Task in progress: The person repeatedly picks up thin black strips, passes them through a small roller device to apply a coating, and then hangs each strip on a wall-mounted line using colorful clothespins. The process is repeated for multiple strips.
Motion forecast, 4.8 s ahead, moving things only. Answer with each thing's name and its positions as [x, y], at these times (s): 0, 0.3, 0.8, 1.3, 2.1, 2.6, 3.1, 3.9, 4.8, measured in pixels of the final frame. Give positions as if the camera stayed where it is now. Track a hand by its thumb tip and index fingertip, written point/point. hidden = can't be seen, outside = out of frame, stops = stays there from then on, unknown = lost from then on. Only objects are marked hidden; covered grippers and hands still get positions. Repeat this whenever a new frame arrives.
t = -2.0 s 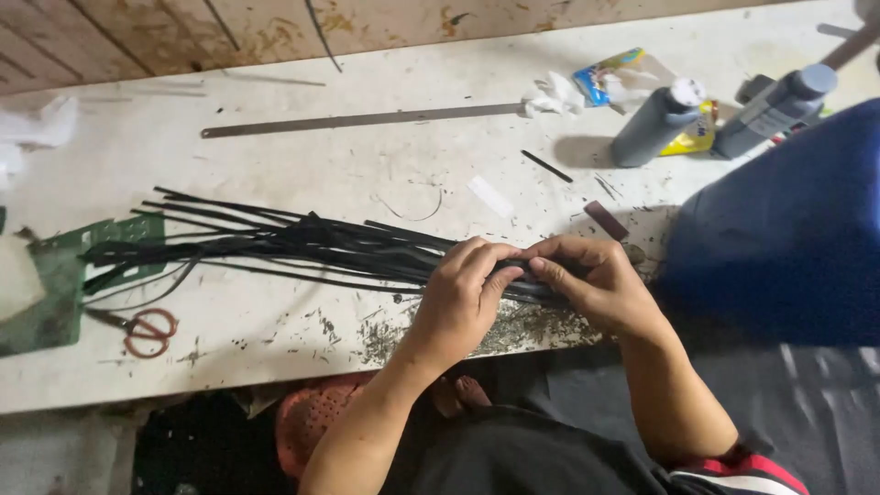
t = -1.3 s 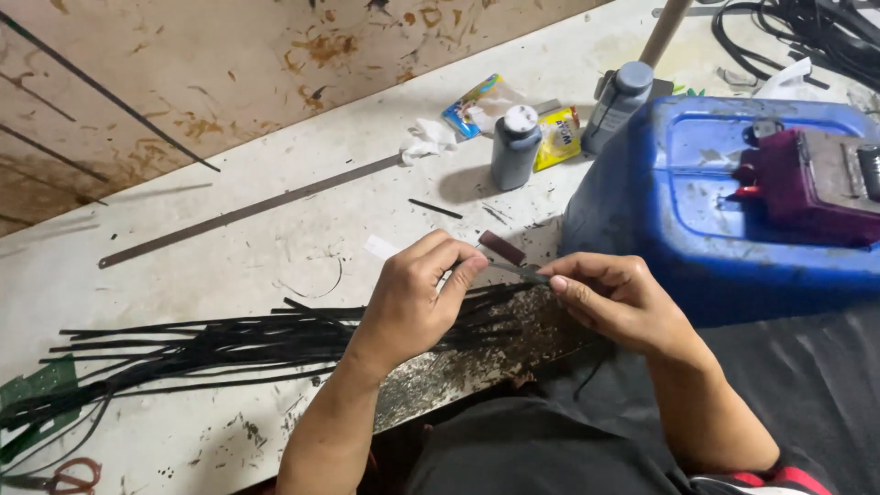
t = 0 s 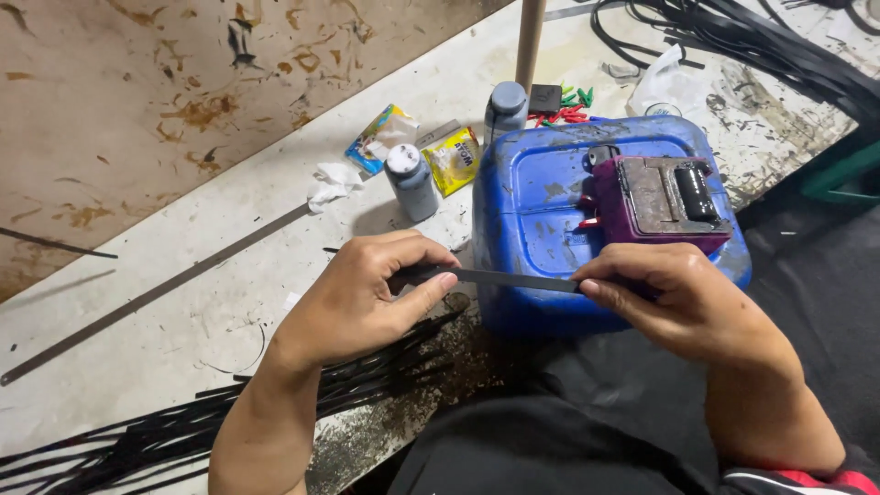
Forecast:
thin black strip: [512, 279] [520, 273] [599, 230] [659, 191] [653, 197] [694, 196] [692, 188] [683, 194] [691, 197]
left hand: [450, 281]/[456, 273] [482, 273]/[482, 270] [553, 231]/[548, 232] [635, 197]/[639, 187] [632, 202]/[630, 197] [664, 204]/[652, 208] [668, 192]/[654, 198] [640, 204]/[641, 208] [663, 205]/[658, 210]
right hand: [586, 293]/[579, 296] [573, 285]/[560, 285] [676, 243]/[669, 238] [715, 193]/[698, 190] [710, 195]/[691, 194] [752, 197]/[735, 197] [738, 188]/[729, 188] [731, 198]/[719, 190] [731, 196]/[709, 193]

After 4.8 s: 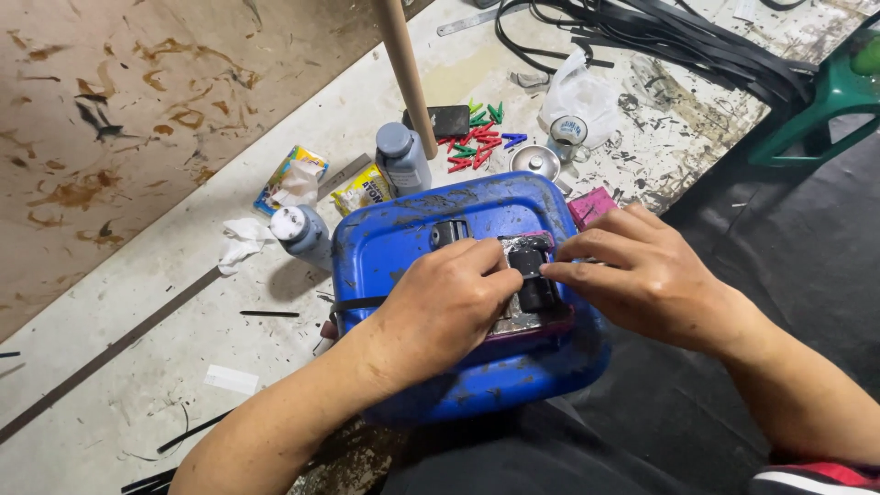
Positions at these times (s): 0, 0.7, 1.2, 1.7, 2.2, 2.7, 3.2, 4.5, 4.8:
thin black strip: [529, 278] [536, 276] [537, 279] [542, 278] [545, 278] [550, 280] [552, 277] [550, 279] [532, 283]
right hand: [565, 276]/[545, 272] [590, 272]/[569, 267] [590, 280]/[567, 273] [596, 282]/[575, 269] [602, 271]/[588, 270] [609, 274]/[592, 276] [606, 269]/[593, 277] [598, 273]/[599, 274] [556, 278]/[553, 278]

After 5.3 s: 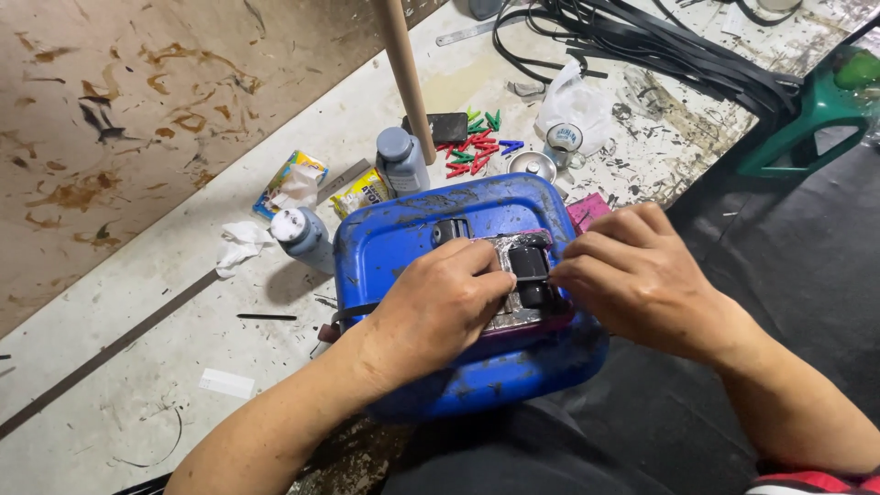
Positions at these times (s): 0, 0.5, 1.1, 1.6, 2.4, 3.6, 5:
thin black strip: [532, 279] [542, 277] [551, 275] [547, 275] [551, 276] [530, 280] [530, 275]
right hand: [555, 276]/[555, 277] [571, 273]/[576, 271] [593, 270]/[594, 268] [576, 276]/[584, 267] [592, 267]/[596, 267] [555, 274]/[553, 276] [552, 268]/[554, 268]

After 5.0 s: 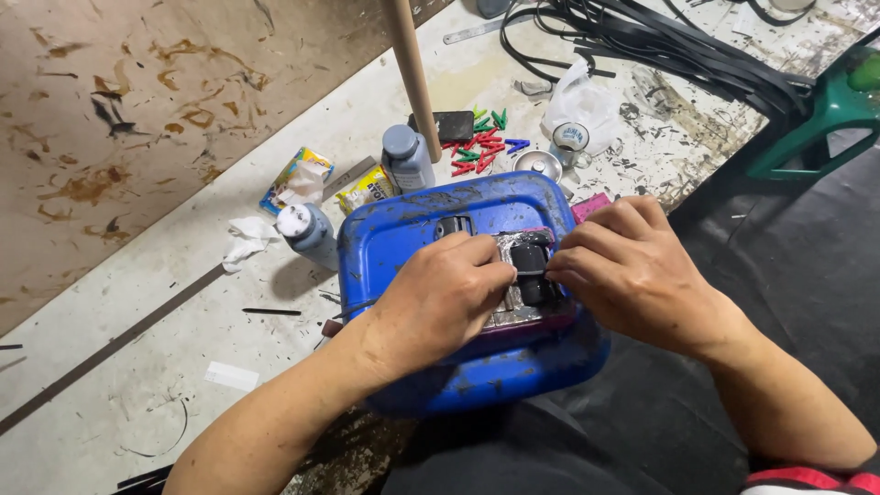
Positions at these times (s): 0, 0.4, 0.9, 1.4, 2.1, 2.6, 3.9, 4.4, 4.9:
thin black strip: [531, 272] [534, 274] [534, 272] [534, 270] [541, 268] [547, 267] [592, 263] [610, 262] [643, 273]
left hand: [505, 288]/[490, 293] [506, 284]/[491, 292] [502, 282]/[494, 286] [502, 280]/[492, 287] [502, 280]/[496, 284] [498, 291]/[523, 270] [531, 268]/[528, 274] [543, 268]/[548, 265] [578, 273]/[591, 241]
right hand: [553, 265]/[555, 265] [553, 270]/[560, 265] [553, 268]/[557, 265] [553, 264]/[563, 265] [560, 268]/[565, 262] [563, 257]/[577, 262] [615, 253]/[633, 261] [636, 253]/[653, 258] [664, 270]/[677, 271]

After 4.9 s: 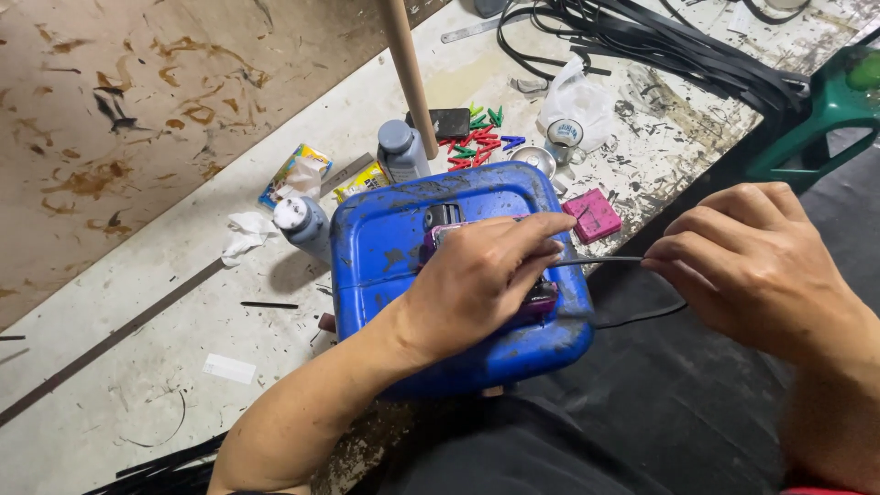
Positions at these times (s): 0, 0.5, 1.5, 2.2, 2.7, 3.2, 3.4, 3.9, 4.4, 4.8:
thin black strip: [626, 258] [616, 337] outside outside outside outside outside outside outside outside
left hand: [561, 257]/[573, 225] [477, 404]/[464, 421] outside outside outside outside outside outside outside outside
right hand: [648, 257]/[661, 258] [630, 342]/[640, 339] outside outside outside outside outside outside outside outside

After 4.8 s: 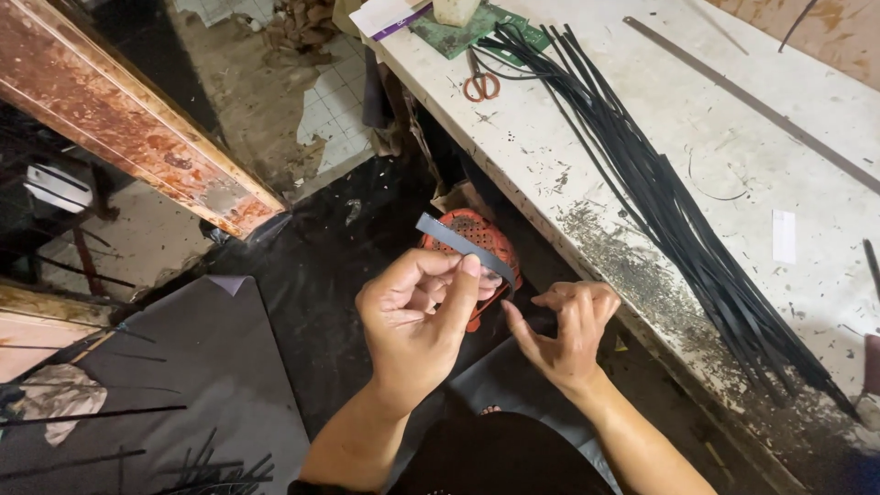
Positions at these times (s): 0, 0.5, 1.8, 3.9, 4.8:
thin black strip: [506, 275] [493, 285] [507, 135] outside outside
left hand: [476, 270]/[476, 271] [432, 275]/[424, 287] [347, 262]/[350, 275] outside unknown
right hand: [505, 302]/[537, 305] [504, 293]/[524, 297] [538, 139]/[546, 155] outside outside

